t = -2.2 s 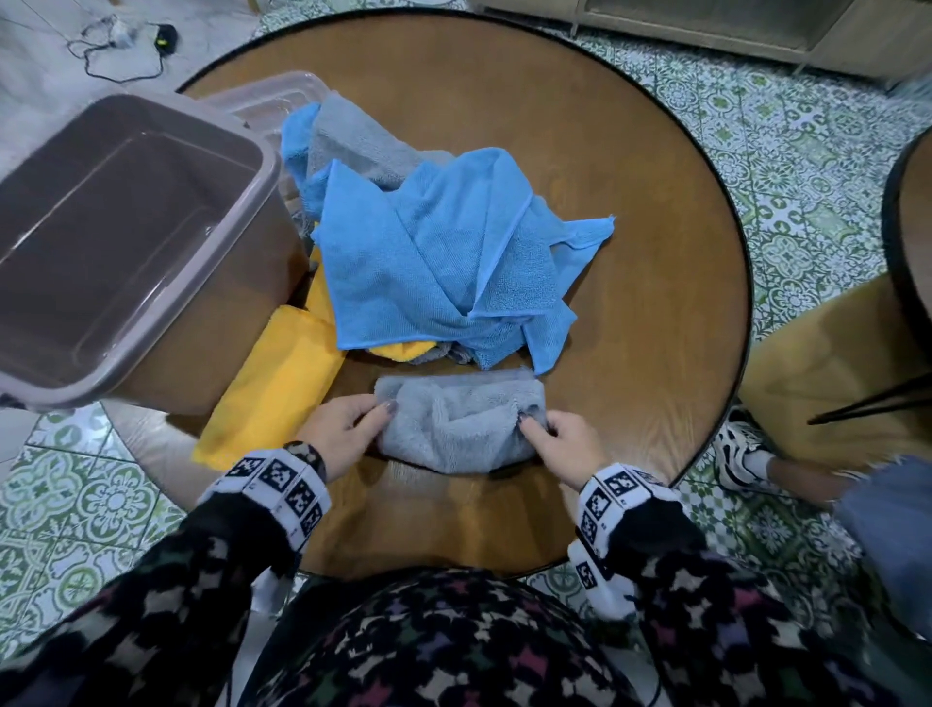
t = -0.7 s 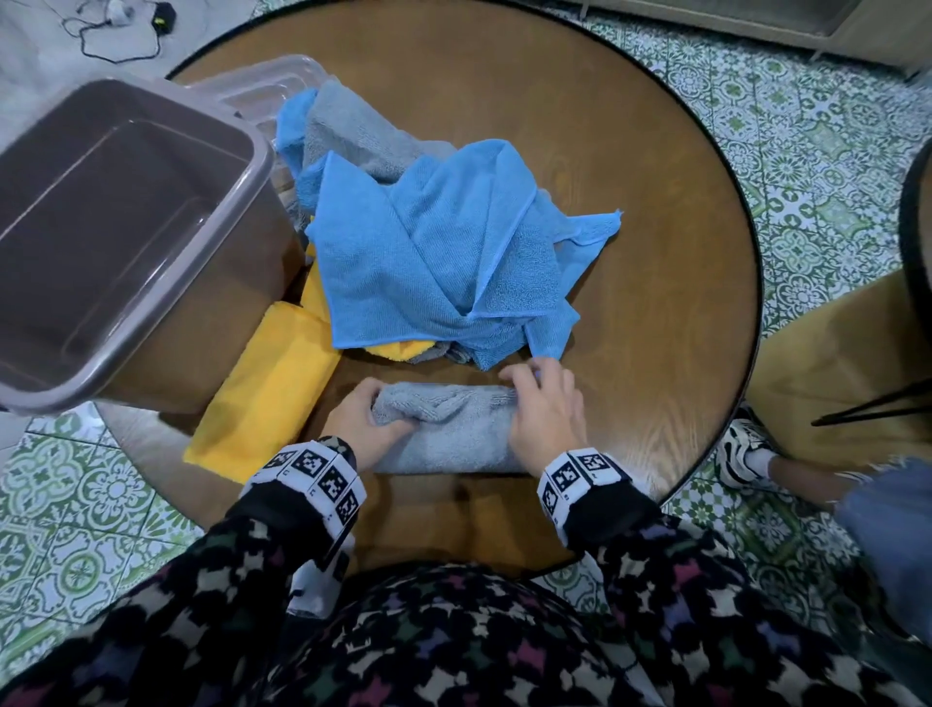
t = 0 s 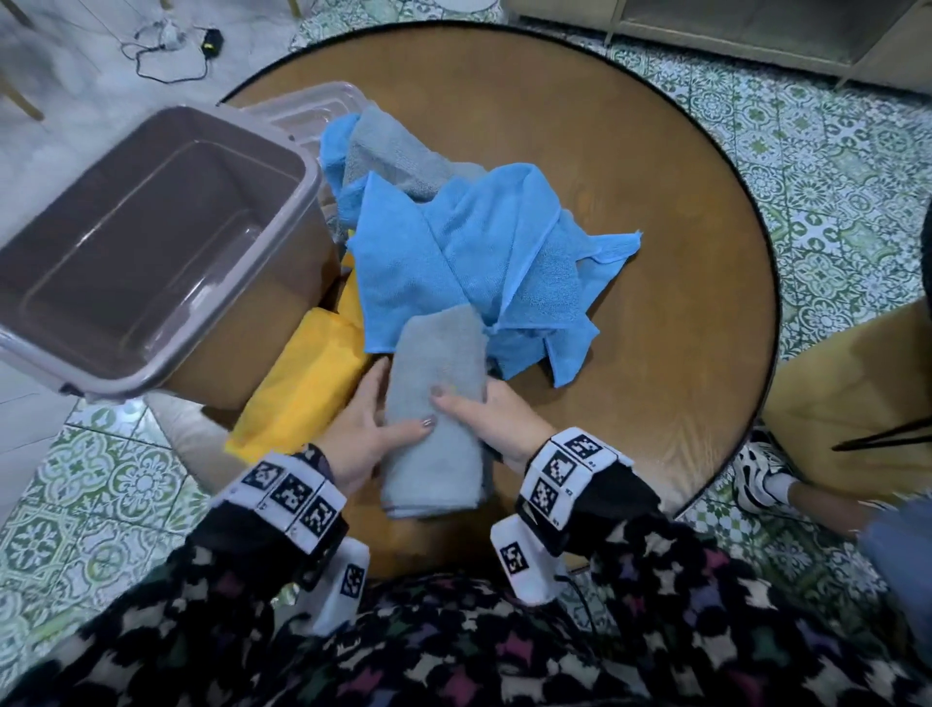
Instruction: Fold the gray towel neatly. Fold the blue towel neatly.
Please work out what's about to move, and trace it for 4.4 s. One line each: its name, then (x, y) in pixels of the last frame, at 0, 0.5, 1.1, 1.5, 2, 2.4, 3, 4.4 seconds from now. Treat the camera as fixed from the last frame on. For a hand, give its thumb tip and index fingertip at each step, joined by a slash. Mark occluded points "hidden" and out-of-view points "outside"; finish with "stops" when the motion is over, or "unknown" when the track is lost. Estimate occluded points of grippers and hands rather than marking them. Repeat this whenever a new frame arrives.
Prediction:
folded gray towel: (437, 413) (273, 396) (342, 426) (337, 424) (312, 441) stops
blue microfiber towel: (459, 255) (459, 255) (459, 255) (459, 255) (461, 260) (450, 353) (461, 444) (464, 420)
left hand: (440, 422)/(402, 355) (296, 404)/(305, 350) (347, 438)/(376, 387) (376, 453)/(389, 386) (385, 370)/(400, 349) (432, 322)/(394, 268) (454, 414)/(480, 403) (449, 344)/(433, 353)
right hand: (431, 397)/(430, 385) (393, 445)/(391, 432) (415, 444)/(429, 400) (378, 450)/(387, 391) (487, 345)/(475, 313) (452, 479)/(431, 474) (498, 403)/(510, 384) (560, 378)/(558, 379)

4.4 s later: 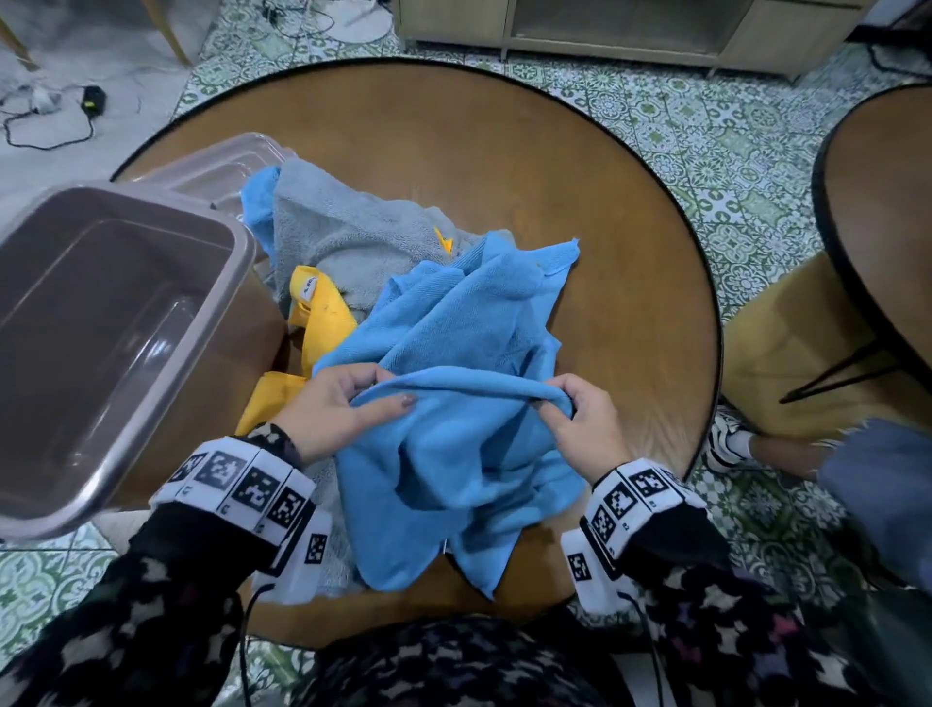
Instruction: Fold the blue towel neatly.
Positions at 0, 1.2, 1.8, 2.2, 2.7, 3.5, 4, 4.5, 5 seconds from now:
blue microfiber towel: (451, 466) (436, 440) (435, 409) (443, 370) (441, 380) (468, 316) (467, 354) (472, 337) (473, 329)
left hand: (423, 395)/(407, 404) (330, 385)/(320, 312) (355, 423)/(338, 406) (254, 340)/(255, 344) (308, 353)/(311, 310) (275, 289)/(281, 304) (302, 346)/(343, 300) (292, 324)/(310, 305) (183, 217)/(208, 229)
right hand: (535, 399)/(535, 402) (529, 356)/(516, 343) (529, 408)/(541, 401) (645, 333)/(641, 338) (599, 381)/(621, 320) (628, 332)/(631, 323) (637, 362)/(632, 328) (651, 325)/(656, 327) (724, 278)/(673, 287)

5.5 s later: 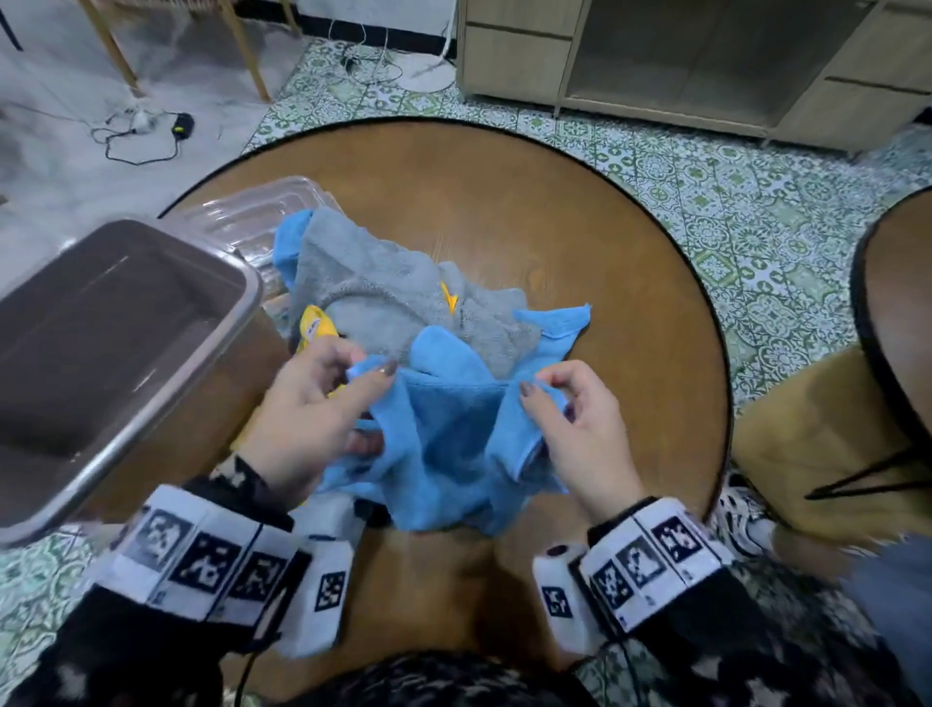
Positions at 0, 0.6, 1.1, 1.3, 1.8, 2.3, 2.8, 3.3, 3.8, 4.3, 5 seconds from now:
blue microfiber towel: (444, 445) (482, 472) (428, 432) (415, 429) (434, 440) (389, 481) (380, 461) (332, 504) (307, 524) (283, 517) (243, 516)
left hand: (385, 363)/(367, 374) (443, 473)/(470, 395) (380, 428)/(370, 391) (346, 393)/(341, 370) (398, 437)/(405, 412) (371, 460)/(388, 433) (284, 438)/(302, 400) (245, 500)/(288, 457) (263, 572)/(294, 460) (214, 422)/(179, 425) (117, 514)/(85, 520)
right hand: (519, 382)/(535, 389) (525, 438)/(512, 427) (553, 392)/(536, 373) (538, 393)/(526, 381) (528, 372)/(522, 353) (428, 421)/(420, 428) (458, 422)/(446, 413) (394, 483)/(386, 479) (354, 491)/(358, 483) (403, 482)/(409, 506) (347, 586)/(371, 562)

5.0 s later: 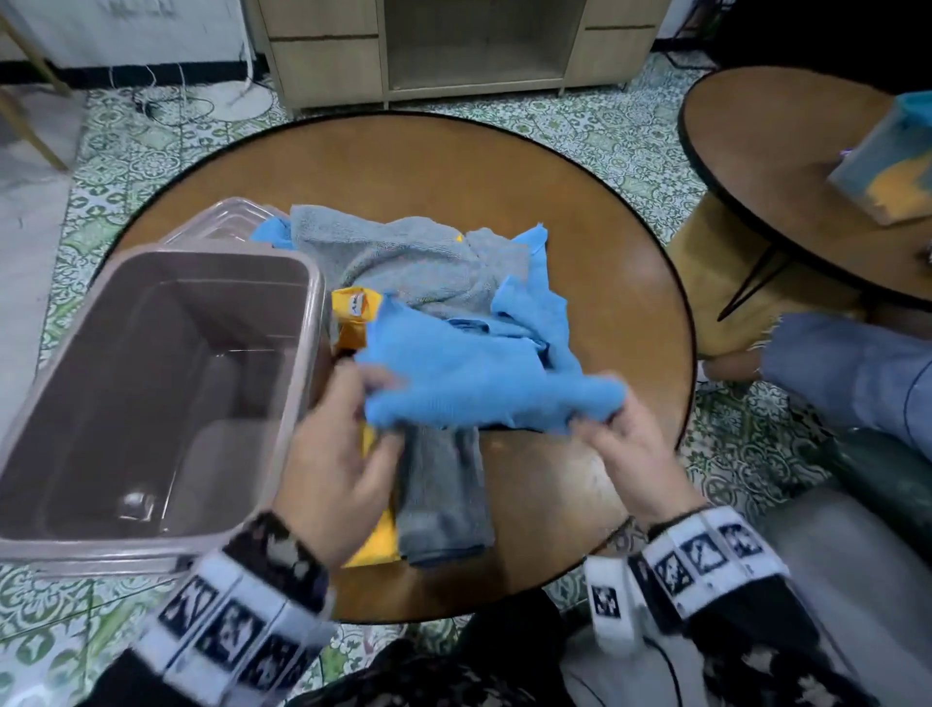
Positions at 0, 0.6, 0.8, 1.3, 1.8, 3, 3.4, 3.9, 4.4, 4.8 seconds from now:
blue microfiber towel: (481, 382) (478, 462) (492, 448) (521, 423) (481, 393) (634, 300) (641, 308) (595, 392) (441, 459) (465, 451)
blue microfiber towel: (524, 321) (524, 321) (524, 321) (524, 321) (524, 321) (524, 321) (524, 321) (524, 321) (522, 369) (510, 330)
left hand: (398, 412)/(406, 401) (422, 417)/(413, 405) (440, 421)/(424, 408) (529, 382)/(497, 256) (423, 325)/(406, 310) (611, 302)/(569, 274) (601, 324)/(598, 290) (610, 411)/(543, 376) (479, 491)/(416, 444) (481, 469)/(433, 434)
right hand: (557, 415)/(570, 384) (540, 454)/(536, 459) (563, 439)/(557, 429) (520, 332)/(532, 364) (558, 384)/(578, 373) (596, 279)/(594, 253) (585, 308)/(585, 267) (566, 324)/(563, 292) (511, 430)/(484, 406) (495, 394)/(480, 343)

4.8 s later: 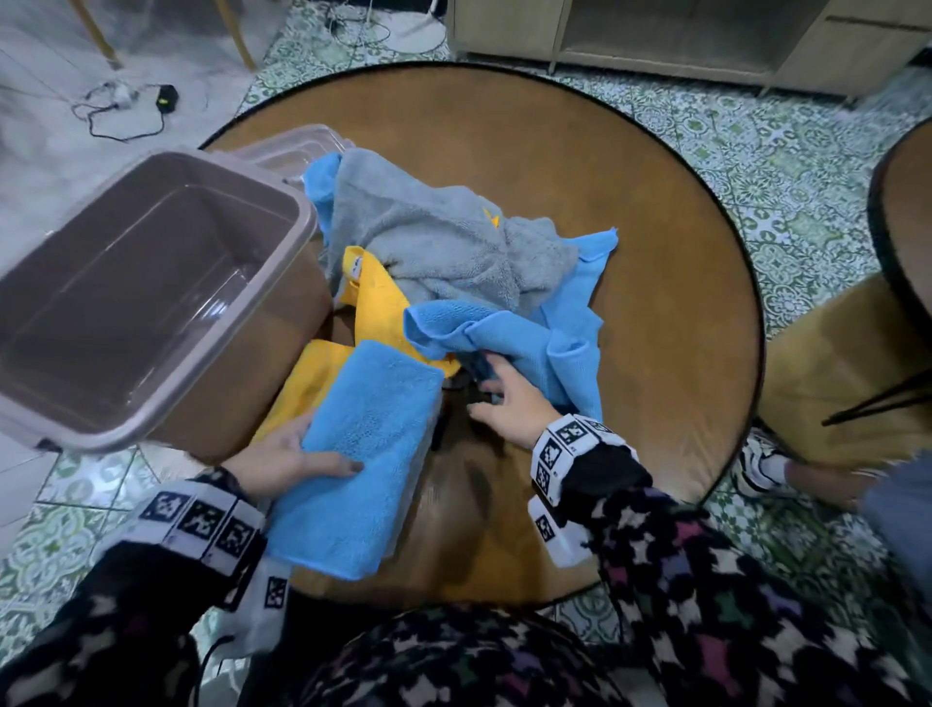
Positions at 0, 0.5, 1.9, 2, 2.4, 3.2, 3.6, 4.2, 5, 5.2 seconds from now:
blue microfiber towel: (357, 459) (377, 456) (379, 480) stops
blue microfiber towel: (510, 347) (511, 367) (529, 392) (519, 384) (505, 338) (462, 474) (471, 483) (499, 462) (531, 441) (513, 382)
left hand: (360, 486)/(365, 424) (373, 434)/(344, 361) (422, 362)/(413, 364) (422, 289)/(425, 285) (364, 224)/(358, 237) (400, 404)/(380, 387) (414, 402)/(391, 408) (409, 387)/(380, 372) (535, 351)/(531, 357) (537, 239)/(507, 262)
right hand: (462, 408)/(476, 349) (484, 418)/(467, 399) (646, 327)/(634, 331) (625, 332)/(613, 345) (654, 342)/(661, 365) (544, 415)/(541, 412) (538, 426)/(545, 427) (628, 411)/(634, 405) (567, 392)/(573, 322) (539, 464)/(539, 439)

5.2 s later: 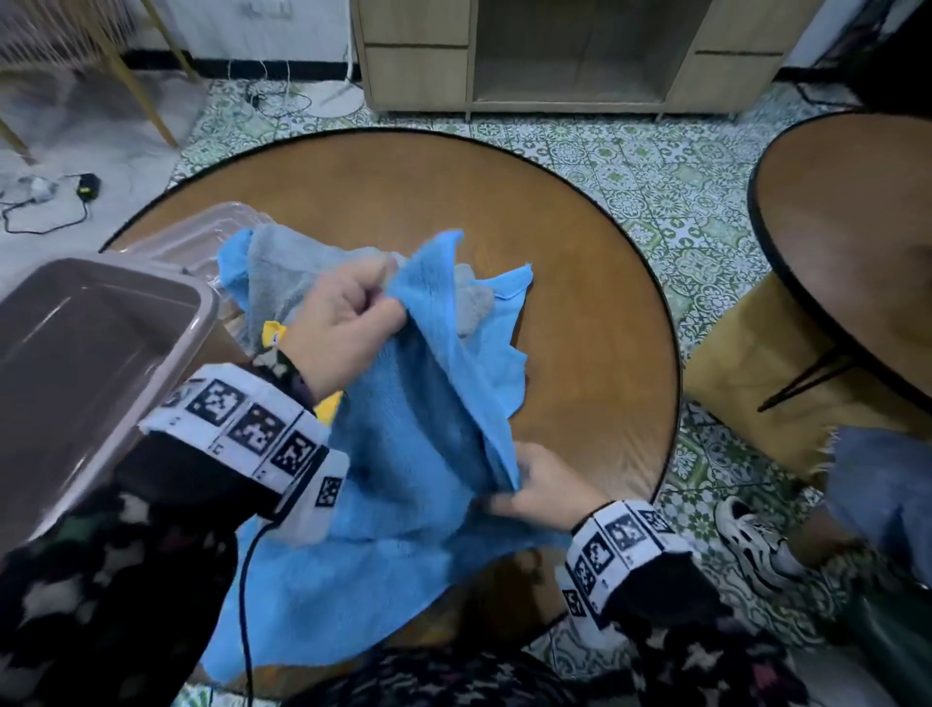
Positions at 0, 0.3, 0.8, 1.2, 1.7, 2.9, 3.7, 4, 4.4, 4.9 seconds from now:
blue microfiber towel: (422, 437) (490, 354) (480, 452) (509, 544) (542, 525) (475, 477) (450, 506) (451, 504) (455, 474) (466, 489)
left hand: (413, 304)/(393, 327) (401, 289)/(382, 252) (363, 538)/(398, 459) (435, 534)/(418, 451) (463, 511)/(460, 447) (326, 491)/(332, 429) (314, 511)/(300, 483) (320, 500)/(293, 490) (329, 399)/(280, 428) (346, 437)/(375, 386)
right hand: (468, 511)/(470, 485) (589, 303)/(602, 282) (561, 520)/(571, 505) (585, 494)/(576, 461) (614, 540)/(637, 536) (614, 520)/(616, 470) (594, 506)/(615, 449) (588, 520)/(609, 507) (610, 460)/(614, 482) (596, 481)/(582, 427)

